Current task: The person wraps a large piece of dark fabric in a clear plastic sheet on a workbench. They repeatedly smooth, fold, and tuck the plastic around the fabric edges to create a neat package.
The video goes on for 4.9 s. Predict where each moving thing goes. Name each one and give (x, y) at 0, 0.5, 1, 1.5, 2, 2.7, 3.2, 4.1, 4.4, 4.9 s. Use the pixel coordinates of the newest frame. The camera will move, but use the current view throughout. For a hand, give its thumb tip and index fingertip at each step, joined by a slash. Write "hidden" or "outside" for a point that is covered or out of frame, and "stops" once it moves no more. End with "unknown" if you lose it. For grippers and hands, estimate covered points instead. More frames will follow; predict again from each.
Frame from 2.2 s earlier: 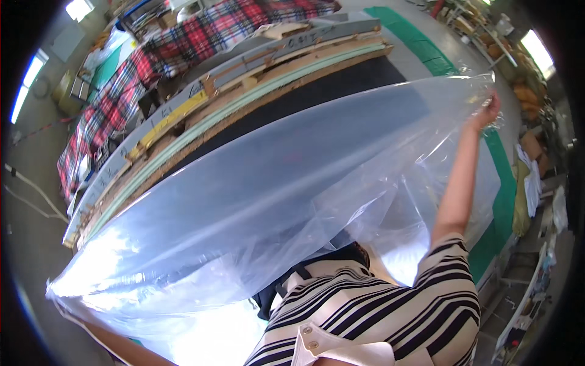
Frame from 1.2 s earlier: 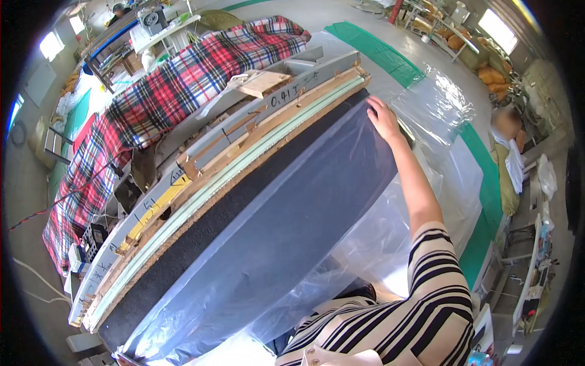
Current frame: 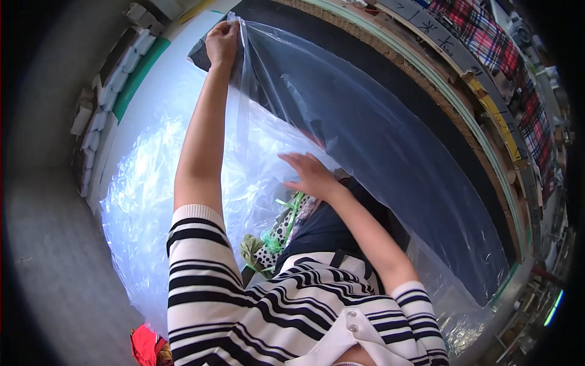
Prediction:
large clear plastic sheet: (315, 156) (321, 158) (344, 185) (418, 258) (448, 281) (431, 240) (423, 234) (412, 163) (401, 165) (372, 175)
left hand: (237, 21)/(234, 22) (245, 21)/(238, 21) (232, 25)/(228, 29) (226, 23)/(222, 28) (220, 23)/(216, 23) (213, 33)/(205, 34) (208, 35)/(204, 38) outside outside (386, 26)/(394, 4)
right hand: (296, 173)/(294, 161) (329, 194)/(328, 193) (425, 274)/(434, 260) outside/(462, 360) outside (487, 288)/(490, 286) (495, 271)/(499, 268) (516, 258)/(516, 259) (512, 262)/(512, 262) (526, 288)/(526, 288)

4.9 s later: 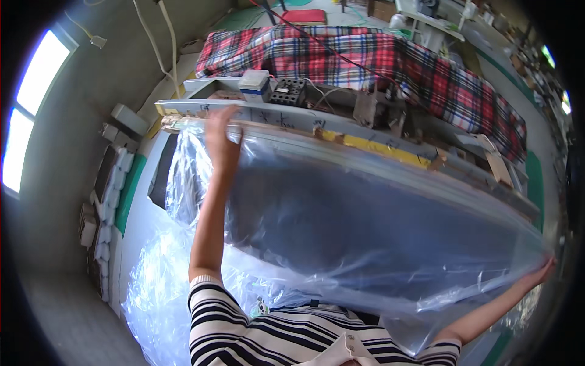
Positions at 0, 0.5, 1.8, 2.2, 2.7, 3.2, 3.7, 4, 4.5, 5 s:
large clear plastic sheet: (338, 233) (346, 264) (361, 267) (333, 259) (342, 274) (350, 292) (358, 304) (392, 314) (396, 332) (410, 286)
left hand: (248, 131)/(240, 112) (198, 160)/(203, 147) (195, 150)/(191, 152) (191, 155)/(186, 158) (193, 153)/(189, 156) (193, 154)/(190, 157) (194, 152)/(191, 152) (192, 150)/(189, 152) (188, 152)/(183, 147) (178, 176)/(176, 177)
right hand: (545, 248)/(546, 247) (435, 231)/(434, 230) (499, 265)/(504, 259) (391, 329)/(392, 322) (397, 309)/(401, 301) outside/(462, 335) outside/(468, 359) outside unknown

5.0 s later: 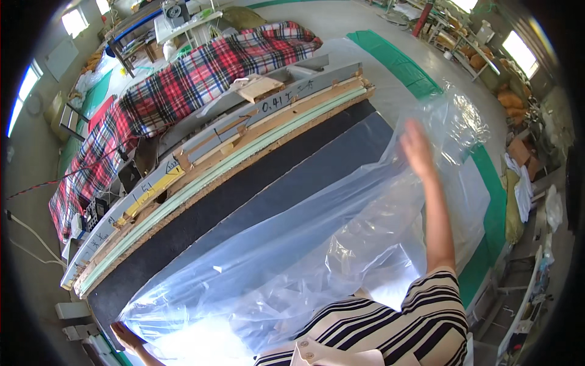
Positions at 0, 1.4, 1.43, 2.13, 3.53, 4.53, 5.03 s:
large clear plastic sheet: (292, 247) (267, 247) (266, 244) (266, 239) (250, 267) (192, 271) (197, 270)
left hand: (117, 325)/(118, 327) (113, 321)/(110, 322) (113, 320)/(110, 321) (113, 323)/(112, 323) (112, 325)/(108, 324) (88, 285)/(90, 288) (90, 291)/(86, 295)
right hand: (412, 136)/(417, 123) (359, 142)/(358, 134) (359, 142)/(359, 134) (355, 141)/(355, 132) (359, 137)/(357, 129) (364, 95)/(367, 91) (368, 95)/(370, 92)

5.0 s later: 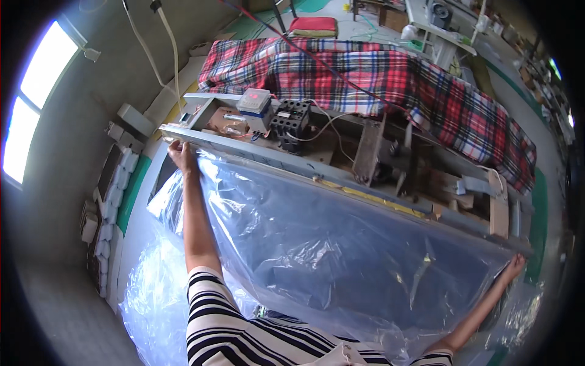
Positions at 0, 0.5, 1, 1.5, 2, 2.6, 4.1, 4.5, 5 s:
large clear plastic sheet: (324, 252) (351, 289) (367, 312) (371, 314) (366, 310) (368, 279) (350, 268) (370, 272) (354, 310)
left hand: (186, 142)/(178, 140) (194, 188)/(200, 181) (364, 254)/(362, 249) (233, 245)/(233, 243) (234, 232)/(230, 234) (240, 167)/(236, 167) (257, 159)/(247, 154) (244, 159)/(239, 157) (298, 207)/(298, 176)
right hand: (517, 256)/(519, 255) (503, 285)/(506, 284) (443, 290)/(459, 277) (443, 301)/(457, 289) (464, 280)/(465, 276) (495, 262)/(492, 261) (485, 240)/(487, 244) (496, 245)/(497, 249) (415, 270)/(420, 270)

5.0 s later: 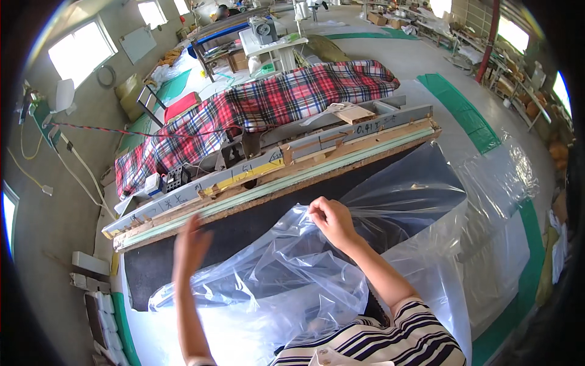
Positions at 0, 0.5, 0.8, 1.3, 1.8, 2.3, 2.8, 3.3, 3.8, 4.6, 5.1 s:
large clear plastic sheet: (297, 274) (317, 278) (325, 272) (326, 276) (326, 275) (327, 274) (326, 276) (316, 277) (327, 262) (297, 270) (252, 290)
left hand: (211, 236)/(199, 217) (326, 210)/(327, 211) (335, 209)/(333, 210) (337, 208)/(338, 212) (336, 207)/(340, 213) (338, 211)/(340, 212) (334, 207)/(338, 209) (215, 228)/(218, 222) (148, 270)/(148, 267) (135, 266)/(133, 265) (132, 257)/(134, 262)
right hand: (314, 214)/(316, 210) (338, 206)/(337, 201) (338, 204)/(338, 196) (341, 204)/(338, 199) (341, 205)/(338, 199) (343, 206)/(340, 198) (341, 208)/(339, 200) (332, 270)/(334, 248) (427, 175)/(436, 166) (354, 217)/(349, 211) (215, 326)/(209, 318)

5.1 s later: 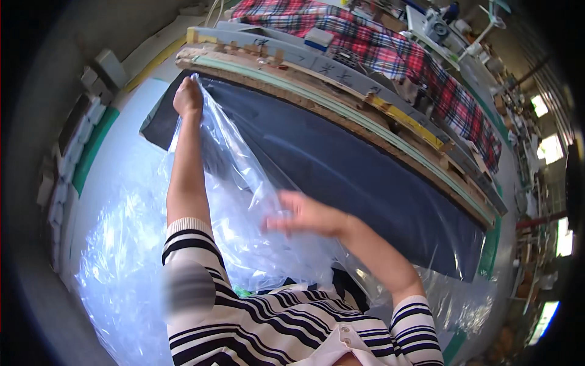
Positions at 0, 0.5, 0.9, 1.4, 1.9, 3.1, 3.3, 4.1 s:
large clear plastic sheet: (288, 206) (302, 203) (322, 204) (344, 220) (378, 245) (400, 242) (397, 245) (408, 248)
left hand: (195, 79)/(192, 86) (185, 76)/(186, 80) (184, 77)/(181, 82) (175, 77)/(172, 82) (167, 80)/(165, 82) (151, 102)/(148, 102) (151, 103)/(148, 103) (163, 101)/(159, 97)
right hand: (273, 227)/(260, 210) (334, 273)/(330, 259) (397, 269)/(397, 256) (444, 302)/(453, 294) (470, 342)/(471, 334) (470, 263)/(477, 255) (464, 267)/(473, 258) (492, 272)/(491, 272)

